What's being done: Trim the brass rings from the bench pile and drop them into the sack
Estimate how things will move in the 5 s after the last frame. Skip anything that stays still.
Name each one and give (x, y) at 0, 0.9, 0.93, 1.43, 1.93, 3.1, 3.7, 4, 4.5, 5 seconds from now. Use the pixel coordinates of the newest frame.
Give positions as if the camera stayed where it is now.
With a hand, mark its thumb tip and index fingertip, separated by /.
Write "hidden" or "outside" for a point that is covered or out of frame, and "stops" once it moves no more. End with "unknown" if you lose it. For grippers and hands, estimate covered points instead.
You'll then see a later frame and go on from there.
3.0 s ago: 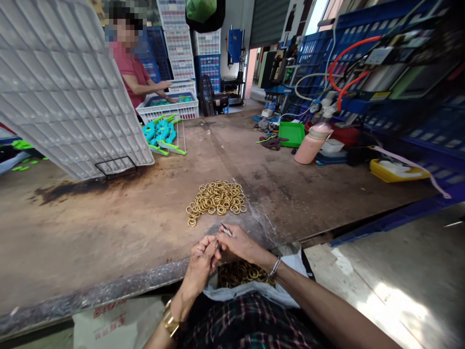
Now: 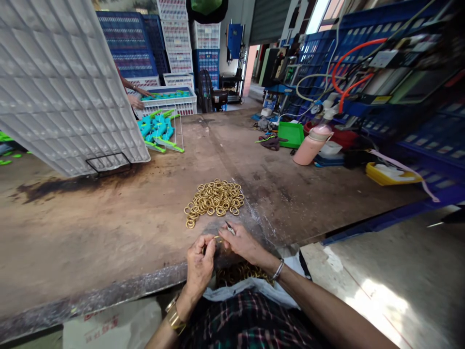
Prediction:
small trimming knife: hidden (222, 242) (222, 242) (216, 230) (208, 219) hidden (224, 229) (223, 234) stops
left hand: (215, 241)/(217, 242) (215, 240)/(217, 251) (215, 240)/(217, 251) (214, 247)/(215, 255) (202, 241)/(203, 244) (213, 238)/(212, 244) (214, 240)/(214, 243) (214, 240)/(215, 250) (214, 244)/(212, 250) (211, 245)/(208, 251)

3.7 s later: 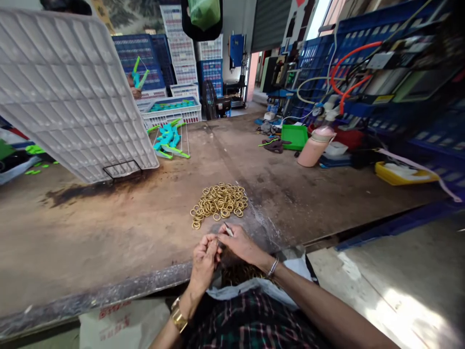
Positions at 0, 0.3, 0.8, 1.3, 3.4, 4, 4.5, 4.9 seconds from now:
small trimming knife: (228, 230) (228, 234) (228, 232) (229, 233) (232, 229) (229, 233) (226, 244) (227, 236)
handful of brass rings: hidden hidden (211, 261) (210, 262) (205, 256) (212, 260) (216, 270) (220, 279)
brass ring: hidden hidden hidden hidden (220, 238) (218, 242) (219, 242) (226, 250)
left hand: (219, 239)/(219, 242) (218, 240)/(219, 250) (218, 243)/(217, 249) (215, 244)/(213, 250) (209, 238)/(209, 237) (218, 241)/(220, 247) (219, 241)/(219, 250) (226, 253)/(225, 264)
right hand: (220, 236)/(222, 238) (220, 237)/(222, 241) (220, 238)/(222, 242) (221, 235)/(220, 242) (222, 236)/(226, 238) (221, 235)/(225, 242) (223, 245)/(223, 246) (233, 241)/(228, 237)

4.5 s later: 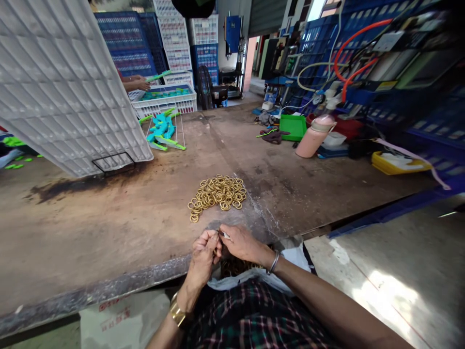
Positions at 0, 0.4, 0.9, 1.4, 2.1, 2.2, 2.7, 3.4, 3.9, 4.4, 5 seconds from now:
small trimming knife: (225, 236) (226, 228) (261, 266) (258, 236) (238, 202) (238, 203) (242, 207) (246, 230) (247, 232) (246, 233) (236, 241)
handful of brass rings: (216, 262) (220, 271) (225, 283) (237, 283) hidden hidden hidden hidden hidden hidden hidden
brass ring: (219, 235) (226, 242) (233, 261) hidden hidden hidden hidden hidden hidden hidden hidden
brass ring: hidden hidden hidden hidden hidden hidden (238, 212) (235, 232) (233, 235) (234, 237) (232, 239)
left hand: (218, 233)/(219, 242) (226, 246)/(225, 256) (233, 263)/(236, 272) (239, 264)/(235, 264) (252, 277)/(257, 273) (250, 274)/(256, 274) (252, 274)/(256, 272) (236, 233)/(236, 237) (231, 235)/(236, 244) (234, 239)/(236, 247) (236, 239)/(236, 248)
right hand: (222, 237)/(222, 238) (232, 232)/(227, 229) (258, 269)/(257, 275) (253, 234)/(248, 233) (237, 205)/(239, 201) (238, 205)/(239, 200) (242, 210)/(239, 206) (240, 232)/(238, 235) (239, 233)/(237, 238) (239, 231)/(238, 239) (240, 243)/(235, 244)

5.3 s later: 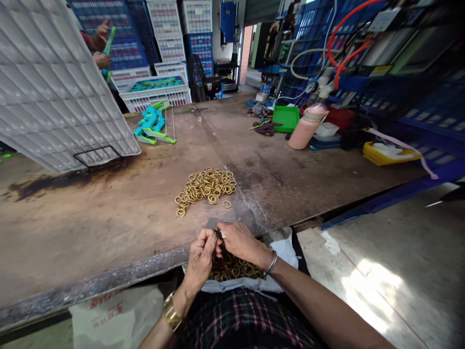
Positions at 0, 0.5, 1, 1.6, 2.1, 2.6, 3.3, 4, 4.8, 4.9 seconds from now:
small trimming knife: (221, 235) (227, 205) (229, 217) (224, 225) (221, 232) (216, 235) (213, 204) (216, 219) (212, 216) (211, 215)
brass ring: (227, 204) (223, 212) (218, 221) (211, 232) (212, 231) (211, 230) hidden hidden hidden hidden
brass ring: hidden hidden hidden hidden hidden hidden (211, 197) (206, 224) (200, 224) (200, 225)
left hand: (216, 234)/(218, 242) (216, 236)/(215, 240) (211, 228)/(211, 232) (212, 231)/(215, 239) (210, 230)/(211, 236) (209, 232)/(211, 240) (202, 235)/(203, 234) (204, 221)/(206, 221) (200, 224)/(204, 230) (199, 224)/(203, 231)
right hand: (223, 236)/(220, 236) (226, 207)/(230, 202) (223, 218)/(221, 218) (215, 225)/(218, 233) (220, 232)/(217, 235) (220, 235)/(216, 234) (217, 207)/(215, 202) (210, 221)/(209, 225) (202, 218)/(206, 226) (202, 217)/(205, 225)

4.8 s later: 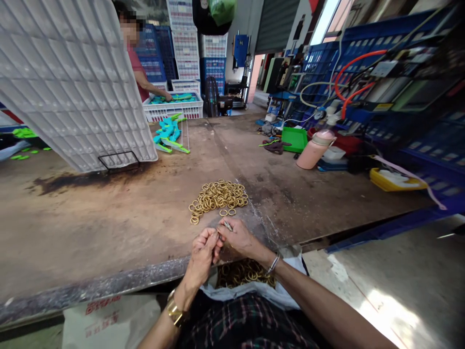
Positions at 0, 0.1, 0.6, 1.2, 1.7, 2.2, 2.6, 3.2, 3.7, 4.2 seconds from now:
small trimming knife: (227, 226) (227, 225) (221, 236) (218, 235) (233, 220) (237, 240) (235, 229) (232, 234) (231, 234) (224, 242)
brass ring: (217, 233) (217, 233) (215, 234) (213, 234) (225, 242) hidden hidden hidden hidden hidden
brass ring: hidden hidden hidden hidden (234, 243) (229, 240) (225, 239) (221, 242) stops
left hand: (219, 232)/(221, 239) (218, 233)/(220, 240) (214, 234)/(217, 242) (214, 234)/(214, 243) (221, 242)/(223, 252) (208, 237)/(208, 233) (219, 239)/(217, 233) (221, 242)/(224, 246) (222, 240)/(224, 249) (219, 239)/(219, 250)
right hand: (218, 226)/(221, 235) (218, 226)/(220, 234) (225, 240)/(220, 237) (225, 238)/(219, 236) (238, 226)/(233, 222) (236, 245)/(235, 237) (226, 234)/(225, 238) (224, 234)/(228, 244) (223, 234)/(225, 245) (227, 245)/(223, 243)

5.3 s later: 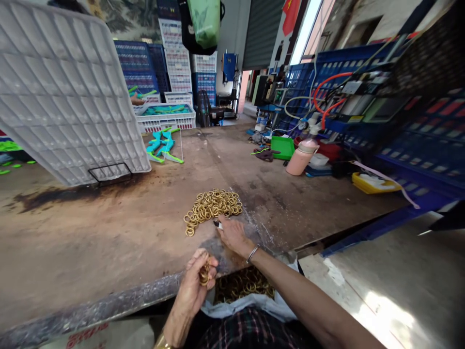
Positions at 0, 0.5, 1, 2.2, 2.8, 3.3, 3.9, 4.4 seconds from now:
small trimming knife: (218, 225) (216, 231) (222, 238) (229, 231) (230, 235) (222, 245) (235, 224) (230, 222)
brass ring: hidden hidden (212, 244) (221, 240) (220, 241) (219, 242) hidden hidden
handful of brass rings: (204, 273) (202, 267) hidden hidden hidden hidden (216, 262) (211, 258)
left hand: (209, 252)/(208, 256) (205, 249)/(204, 252) (209, 241)/(210, 245) (221, 241)/(221, 247) (219, 243)/(218, 249) (219, 242)/(217, 249) (219, 242)/(218, 254) (215, 243)/(211, 246)
right hand: (221, 228)/(220, 222) (222, 234)/(218, 231) (216, 240)/(215, 244) (221, 234)/(225, 243) (222, 233)/(224, 244) (228, 249)/(221, 247) (237, 226)/(235, 222) (231, 225)/(231, 221)

